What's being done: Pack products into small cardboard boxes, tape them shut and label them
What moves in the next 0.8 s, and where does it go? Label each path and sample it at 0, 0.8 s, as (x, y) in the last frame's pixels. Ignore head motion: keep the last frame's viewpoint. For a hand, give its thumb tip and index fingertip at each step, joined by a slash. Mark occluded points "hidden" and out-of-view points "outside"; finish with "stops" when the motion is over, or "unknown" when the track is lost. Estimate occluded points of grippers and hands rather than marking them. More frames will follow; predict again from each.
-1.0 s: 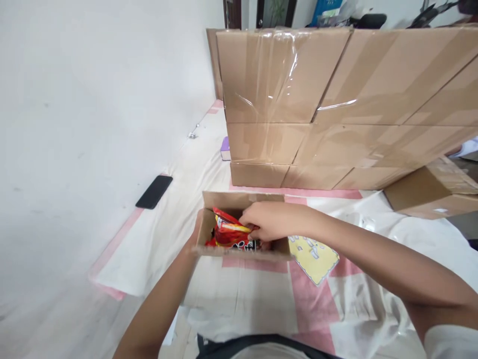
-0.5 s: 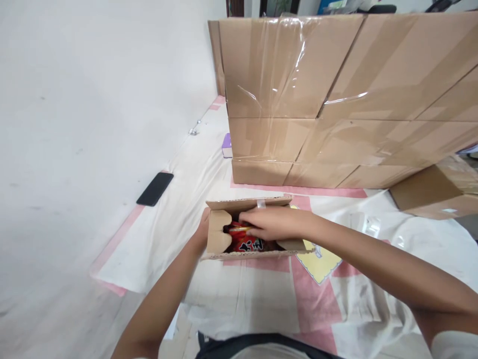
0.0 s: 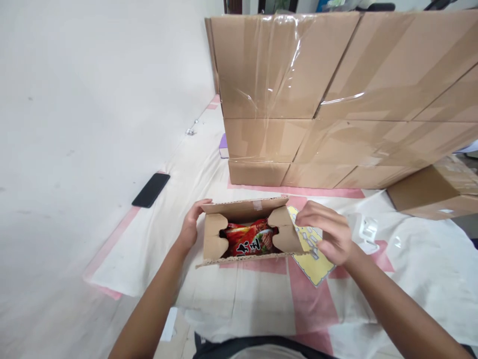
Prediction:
small cardboard box with scribbled seam: (248, 232) (261, 237)
left hand: (194, 217)/(207, 201) (259, 215)/(264, 216)
right hand: (317, 242)/(298, 234) (297, 232)/(296, 224)

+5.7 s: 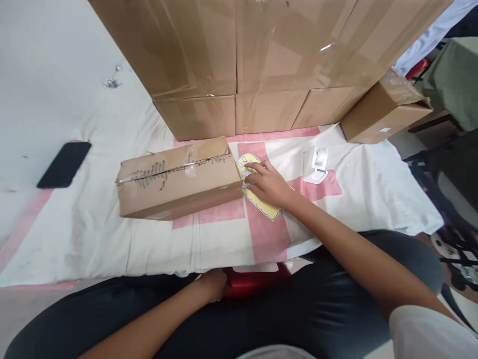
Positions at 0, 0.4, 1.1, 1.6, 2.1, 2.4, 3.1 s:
small cardboard box with scribbled seam: (181, 179) (181, 179) (188, 190) (190, 195) (190, 199) (188, 210) (199, 171)
small white label sticker: hidden (257, 181) (249, 204) (241, 215) (237, 218) (236, 228) hidden
left hand: (225, 289)/(222, 286) (241, 320)/(238, 315) (141, 192)/(135, 166) (145, 193)/(140, 170) (142, 192)/(137, 170) (146, 195)/(142, 172) (86, 221)/(116, 177)
right hand: (250, 184)/(245, 185) (258, 179)/(258, 182) (248, 206)/(249, 205) (239, 218)/(242, 215) (236, 214)/(245, 201) (232, 240)/(239, 208) (269, 259)/(288, 180)

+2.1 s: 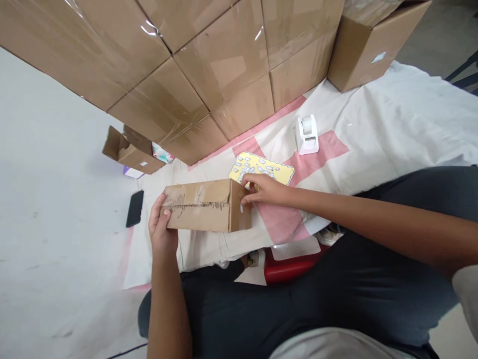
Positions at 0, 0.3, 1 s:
small cardboard box with scribbled seam: (205, 205) (206, 214) (191, 181)
left hand: (169, 209)/(164, 196) (172, 210)/(167, 196) (139, 231)/(148, 203)
right hand: (239, 205)/(245, 192) (243, 227)/(242, 200) (257, 228)/(258, 162)

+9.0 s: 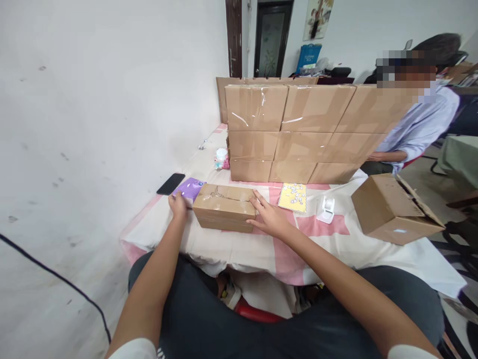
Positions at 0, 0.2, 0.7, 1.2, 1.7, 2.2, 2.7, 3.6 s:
small cardboard box with tape patches: (226, 207) (228, 208) (253, 209) (254, 220) (244, 222) (244, 218) (244, 218) (251, 223)
purple tissue pack: (189, 190) (191, 190) (200, 193) (213, 190) (258, 198) (266, 213) (265, 219) hidden
left hand: (179, 189)/(178, 187) (190, 189)/(178, 181) (202, 203)/(193, 188) (218, 219)/(211, 182) (250, 212)/(259, 188) (254, 227)/(274, 211) (259, 229)/(271, 215) unknown
right hand: (248, 220)/(249, 199) (252, 221)/(250, 200) (275, 227)/(277, 210) (298, 227)/(292, 233) (296, 236)/(290, 241) (297, 235)/(291, 239) (298, 234)/(293, 237) (297, 223)/(298, 207)

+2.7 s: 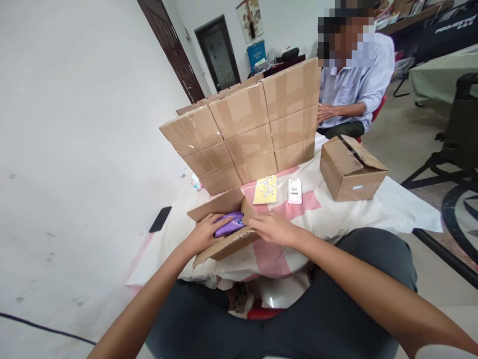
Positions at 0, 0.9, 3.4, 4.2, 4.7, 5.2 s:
small cardboard box with tape patches: (224, 227) (234, 228) hidden (228, 225) stops
right hand: (255, 227)/(252, 231) (253, 217)/(250, 203) (286, 191)/(293, 194) (293, 198)/(300, 195) (297, 199)/(308, 202) (294, 195)/(299, 203)

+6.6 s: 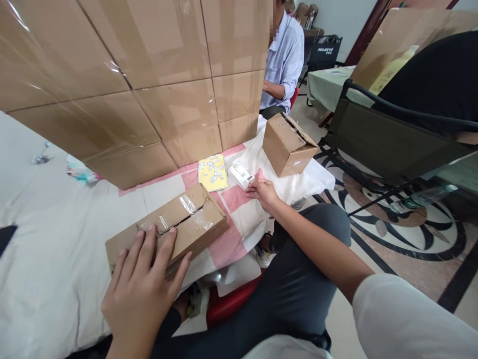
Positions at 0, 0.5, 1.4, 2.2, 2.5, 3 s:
small cardboard box with tape patches: (167, 233) (181, 232) (174, 236) (177, 235) stops
strip of clear tape: (249, 185) (252, 185) (198, 268) (182, 228) (183, 228) (183, 224)
left hand: (183, 256)/(172, 229) (180, 246)/(175, 225) (190, 271)/(191, 282) (139, 253)/(116, 242) (144, 253)/(123, 242) (140, 240)/(144, 215)
right hand: (247, 181)/(255, 185) (248, 178)/(260, 192) (206, 250)/(233, 244) (217, 210)/(230, 218) stops

